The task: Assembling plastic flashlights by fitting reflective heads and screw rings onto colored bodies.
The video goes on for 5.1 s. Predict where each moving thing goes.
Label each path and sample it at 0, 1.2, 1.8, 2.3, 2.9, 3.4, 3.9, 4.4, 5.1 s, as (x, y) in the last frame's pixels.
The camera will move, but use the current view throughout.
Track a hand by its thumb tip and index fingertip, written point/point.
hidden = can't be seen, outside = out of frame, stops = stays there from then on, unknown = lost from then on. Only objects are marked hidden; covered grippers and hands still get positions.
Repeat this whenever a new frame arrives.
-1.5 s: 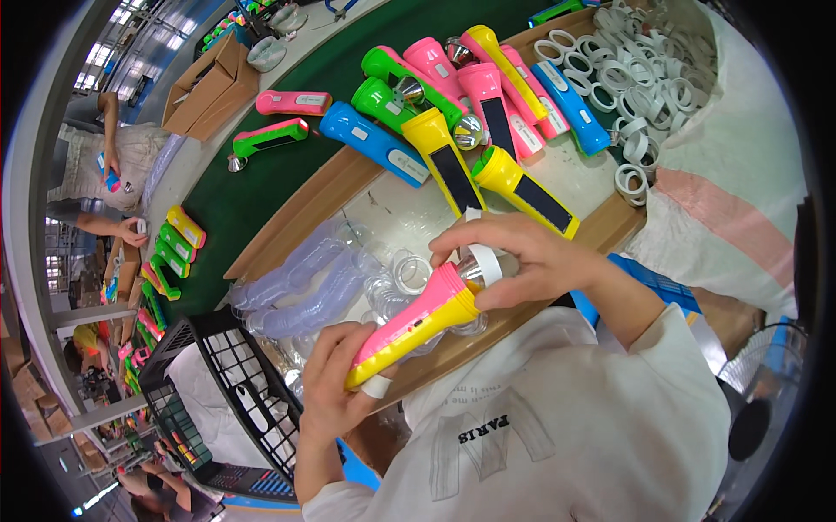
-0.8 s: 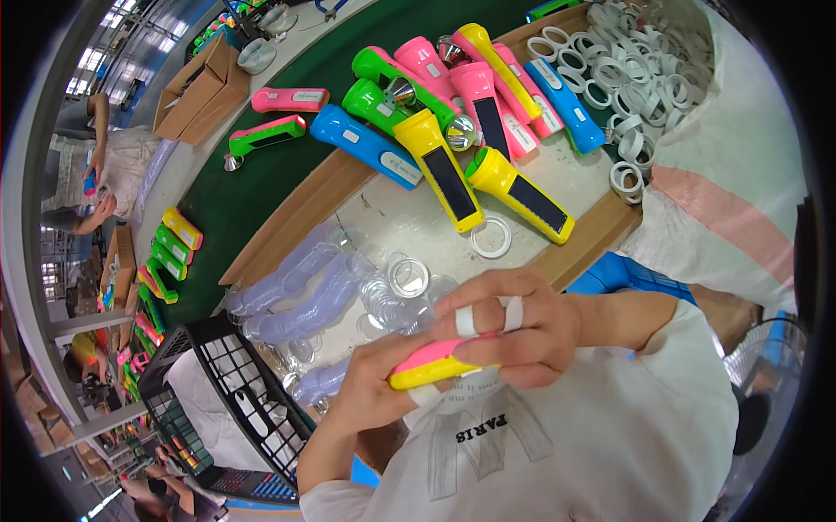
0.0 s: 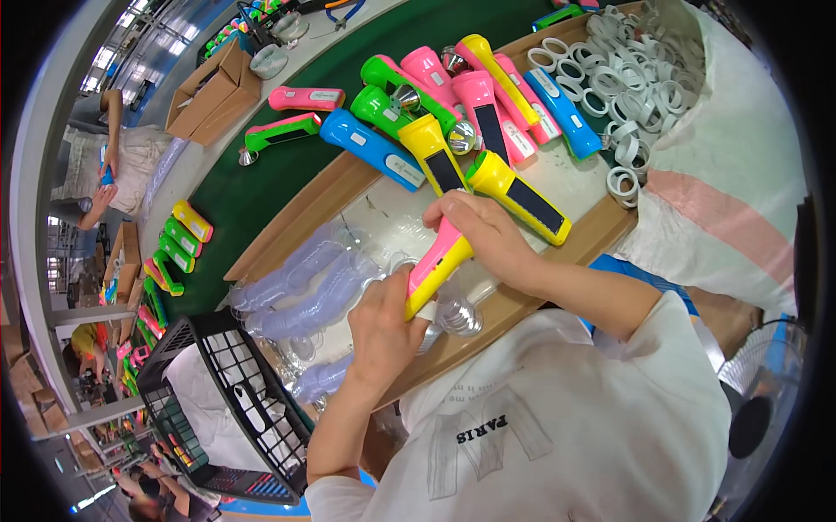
pink and yellow flashlight: (436, 265) (425, 303) (430, 283) (292, 205) (302, 110) stops
yellow and green flashlight: (520, 198) (520, 198) (520, 198) (520, 198) (520, 198) (520, 198) (465, 217) (407, 340) (413, 330)
white screw ring: hidden (447, 247) (441, 234) (277, 153) (269, 118) stops
white screw ring: (488, 237) (488, 237) (488, 237) (488, 237) (485, 244) (510, 250) (564, 232) (478, 261) (483, 296)
left hand: (430, 311)/(416, 276) (488, 342)/(460, 300) (476, 327)/(459, 299) (282, 212)/(296, 206) (385, 283)/(389, 262) (474, 245)/(469, 223) (490, 267)/(491, 242) (403, 395)/(387, 322) (379, 383)/(386, 328)
right hand: (450, 216)/(433, 227) (472, 251)/(461, 228) (437, 246)/(448, 228) (523, 216)/(536, 188) (490, 270)/(494, 251) (502, 283)/(512, 221) (542, 267)/(562, 200) (475, 290)/(468, 227) (495, 314)/(467, 267)

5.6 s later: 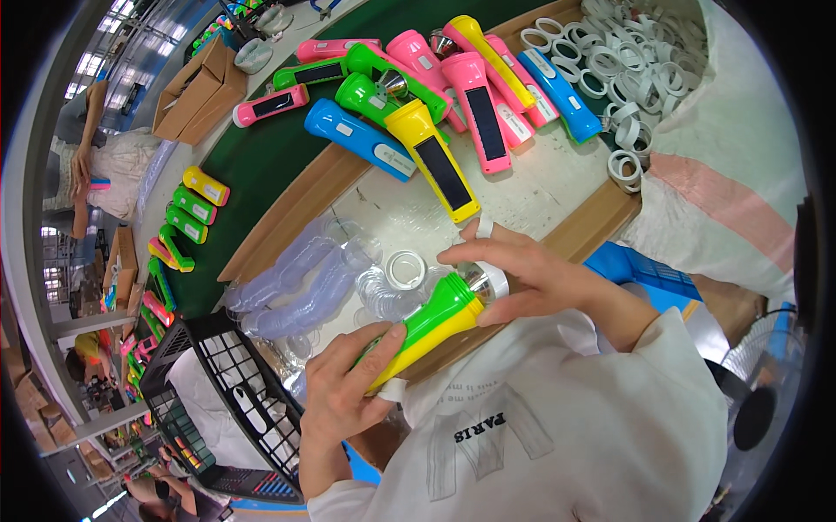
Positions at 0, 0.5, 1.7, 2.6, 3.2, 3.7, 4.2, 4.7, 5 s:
yellow and green flashlight: (426, 326) (438, 296) (451, 332) (457, 314) (464, 281) (481, 306) (453, 276) (305, 98) (305, 98)
white screw ring: (492, 282) hidden (453, 259) (464, 246) (471, 222) (495, 250) (460, 209) (272, 107) (272, 107)
white screw ring: hidden hidden hidden hidden hidden hidden hidden (615, 175) (579, 187)
left hand: (392, 378)/(405, 328) (414, 353)/(416, 303) (430, 343)/(456, 307) (466, 350)/(473, 306) (488, 334)/(466, 296) (497, 348)/(479, 309) (451, 312)/(460, 287) (321, 201)/(307, 180) (389, 270)/(401, 244)
right hand: (479, 334)/(441, 269) (440, 257)/(424, 265) (478, 245)/(445, 226) (483, 217)/(449, 222) (458, 235)/(450, 217) (489, 271)/(495, 244) (512, 197)/(488, 193) (616, 158)/(628, 154) (532, 210)/(534, 199)

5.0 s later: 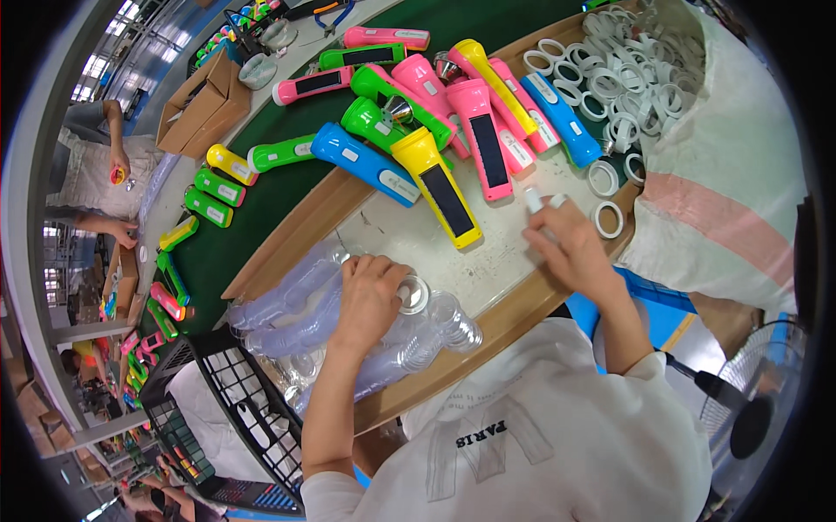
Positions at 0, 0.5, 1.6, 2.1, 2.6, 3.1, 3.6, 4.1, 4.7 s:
yellow and green flashlight: (438, 187) (438, 187) (436, 179) (391, 312) (405, 341) (404, 353) (438, 347) (450, 376) (447, 316)
white screw ring: (580, 211) (502, 240) (493, 263) (492, 255) (471, 273) (490, 302) (500, 315) (497, 299) (493, 277)
left hand: (393, 292)/(405, 267) (425, 280)/(426, 249) (466, 241)/(463, 209) (402, 394)/(402, 376) (383, 412)/(404, 384) (378, 404)/(378, 345) (397, 401)/(410, 352) (436, 399)/(436, 348) (430, 358)/(423, 318)
right hand: (535, 236)/(537, 226) (500, 261)/(505, 234) (493, 295)/(489, 230) (487, 286)/(493, 214) (475, 307)/(463, 251) (492, 330)/(474, 277) (499, 337)/(470, 275) (490, 351)/(462, 323) (504, 269)/(469, 259)

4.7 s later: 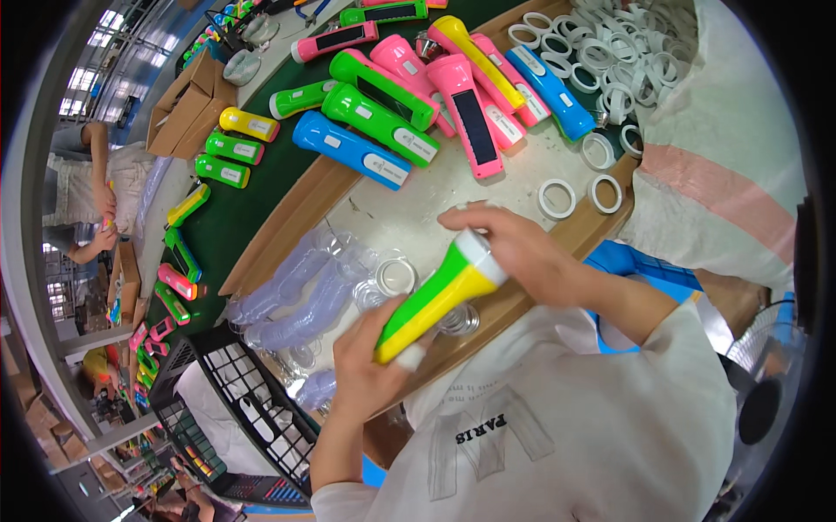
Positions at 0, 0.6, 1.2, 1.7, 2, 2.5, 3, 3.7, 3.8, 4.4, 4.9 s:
yellow and green flashlight: (434, 300) (437, 276) (443, 312) (464, 346) (445, 313) (329, 258) (329, 223) (479, 327) (472, 306) (462, 209) outside
white screw ring: (481, 257) (462, 262) (444, 267) (472, 314) (439, 256) (311, 195) (329, 166) (482, 247) (477, 245) (477, 126) outside
left hand: (423, 344)/(412, 303) (431, 307)/(413, 273) (480, 343)/(439, 298) (486, 360)/(464, 321) (477, 348)/(464, 303) (341, 277)/(336, 253) (355, 265)/(305, 226) (491, 391)/(508, 343) (499, 350)/(482, 317) (447, 287)/(422, 249) (399, 282)/(385, 251)
right hand: (491, 248)/(455, 239) (452, 210)/(437, 218) (452, 254)/(441, 233) (466, 320)/(476, 281) (455, 248)/(441, 230) (486, 221)/(495, 193) (494, 234)/(496, 191) (508, 253)/(482, 237) (481, 259)/(478, 233) (476, 156)/(479, 117) (540, 130)/(542, 111)

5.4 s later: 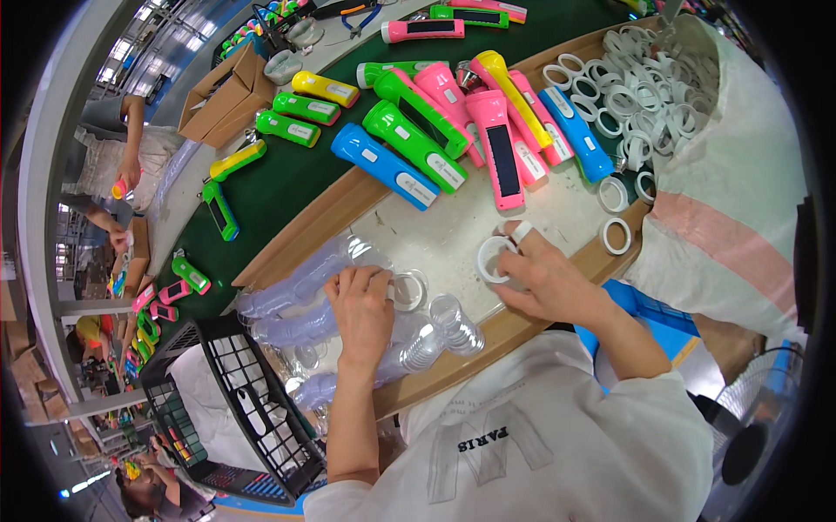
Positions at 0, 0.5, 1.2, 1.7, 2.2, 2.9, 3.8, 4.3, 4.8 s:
green and pink flashlight: (470, 16) (470, 16) (470, 16) (515, 7) (519, 6) (591, 43) (590, 196) (541, 350) (528, 357)
pink and yellow flashlight: (494, 8) (494, 8) (494, 8) (526, 1) (525, 4) (576, 92) (565, 115) stops
white screw ring: (498, 260) (489, 262) (506, 239) (588, 177) (603, 175) (605, 186) (579, 213) (511, 247) (532, 314)
left hand: (386, 293)/(386, 276) (414, 296)/(417, 273) (489, 191)/(480, 177) (483, 20)/outside (479, 32)/(509, 4) (550, 124)/(571, 106) (506, 288)/(480, 203) (452, 378)/(466, 320) (454, 378)/(456, 322)
right hand: (503, 288)/(510, 268) (496, 241)/(486, 265) (534, 200)/(504, 226) (599, 154)/(580, 170) (623, 164)/(589, 175) (627, 160)/(594, 185) (614, 193)/(580, 198) (540, 215)/(498, 219) (537, 327)/(501, 281)

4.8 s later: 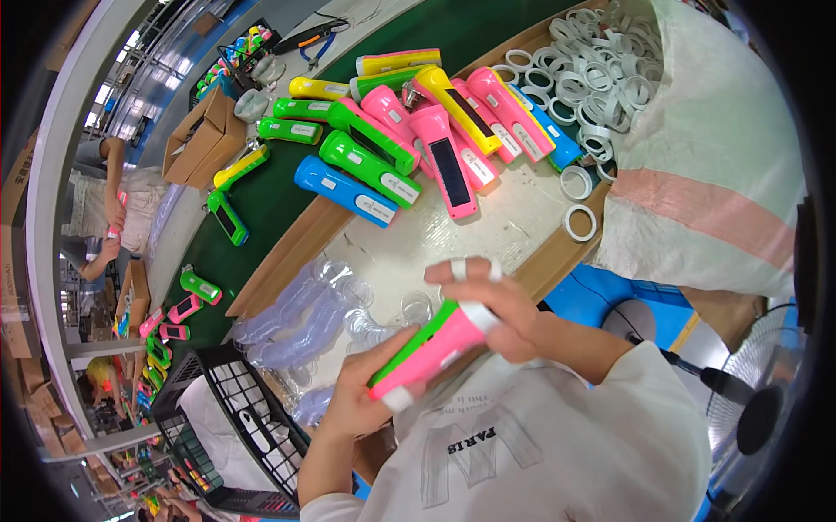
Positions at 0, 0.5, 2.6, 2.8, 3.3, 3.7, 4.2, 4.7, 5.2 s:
green and pink flashlight: (428, 350) (423, 337) (461, 349) (461, 380) (454, 331) (463, 353) (460, 326) (440, 290) (415, 50)
white screw ring: (479, 313) hidden (472, 284) (476, 297) (462, 267) (474, 292) (485, 279) (453, 238) (400, 17)
left hand: (421, 381)/(417, 328) (419, 363)/(422, 319) (493, 389)/(480, 346) (483, 428)/(499, 374) (476, 369)/(474, 330) (480, 391)/(492, 361) (479, 346)/(453, 322) (443, 311)/(426, 282) (360, 65)/(360, 48)
right hand: (484, 325)/(444, 285) (453, 270)/(423, 267) (457, 298)/(445, 278) (486, 308)/(467, 298) (463, 276)/(448, 261) (474, 299)/(460, 285) (459, 301)/(471, 278) (469, 227)/(469, 213) (543, 109)/(548, 101)

